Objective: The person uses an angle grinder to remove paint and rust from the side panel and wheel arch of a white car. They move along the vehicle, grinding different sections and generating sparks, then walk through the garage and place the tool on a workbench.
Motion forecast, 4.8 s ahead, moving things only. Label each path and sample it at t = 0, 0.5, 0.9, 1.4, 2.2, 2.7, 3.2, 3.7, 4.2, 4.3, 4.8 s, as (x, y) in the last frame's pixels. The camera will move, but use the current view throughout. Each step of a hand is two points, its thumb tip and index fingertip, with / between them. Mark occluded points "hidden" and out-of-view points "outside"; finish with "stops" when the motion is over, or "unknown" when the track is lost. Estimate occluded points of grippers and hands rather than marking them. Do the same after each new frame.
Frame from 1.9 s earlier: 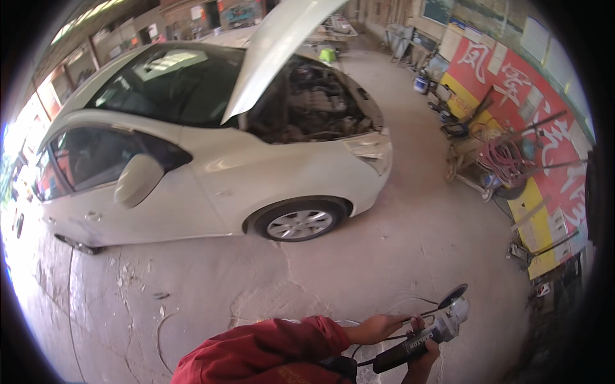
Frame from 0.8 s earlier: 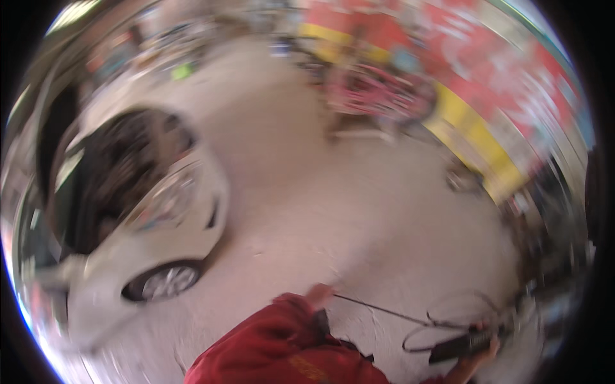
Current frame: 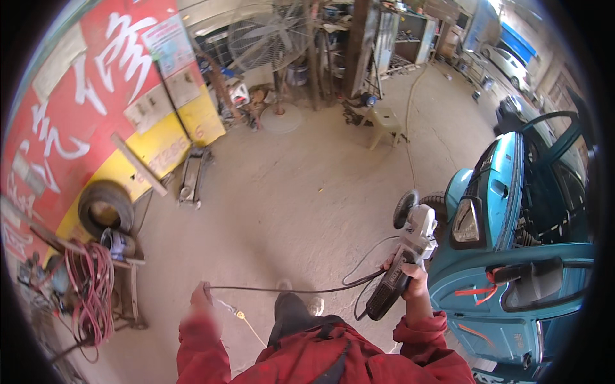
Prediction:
angle grinder with black power cord: (406, 257) (450, 175) (459, 147) (475, 114) (479, 80) (486, 75) (492, 78) (482, 63) (477, 56) (475, 55) (461, 37)
left hand: (207, 284)/(207, 288) (258, 114)/(256, 122) (324, 77)/(319, 89) (382, 80)/(382, 82) (467, 87)/(467, 89) (457, 76)/(454, 76) (444, 69)/(440, 70) (465, 61)/(464, 62) (472, 59)/(474, 58) (471, 58)/(473, 58) (449, 52)/(447, 52)
right hand: (406, 269)/(396, 252) (457, 174)/(450, 168) (464, 145)/(457, 144) (472, 113)/(471, 115) (478, 80)/(475, 79) (486, 75)/(483, 75) (491, 77)/(490, 78) (481, 62)/(480, 63) (477, 55)/(475, 56) (476, 55)/(474, 56) (462, 38)/(460, 37)

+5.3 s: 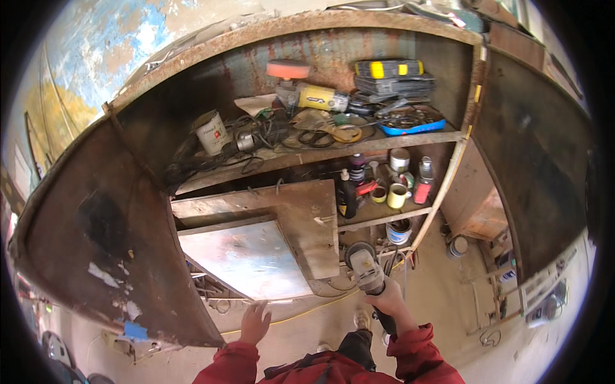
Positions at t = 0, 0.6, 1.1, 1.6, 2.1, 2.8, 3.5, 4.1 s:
angle grinder with black power cord: (372, 283) (389, 236) (308, 240) hidden hidden hidden hidden hidden
rusty metal cabinet door with hooks: (286, 219) (266, 214) (251, 266) (220, 278) hidden hidden hidden hidden
left hand: (271, 314)/(267, 301) (340, 216)/(323, 199) (307, 321)/(300, 318) (273, 348)/(260, 340) (282, 318)/(262, 307) outside outside outside
right hand: (365, 298)/(372, 280) (387, 247)/(386, 239) (298, 245)/(297, 241) (260, 217)/(264, 211) (267, 369)/(258, 365) outside outside (179, 378)/(182, 376)

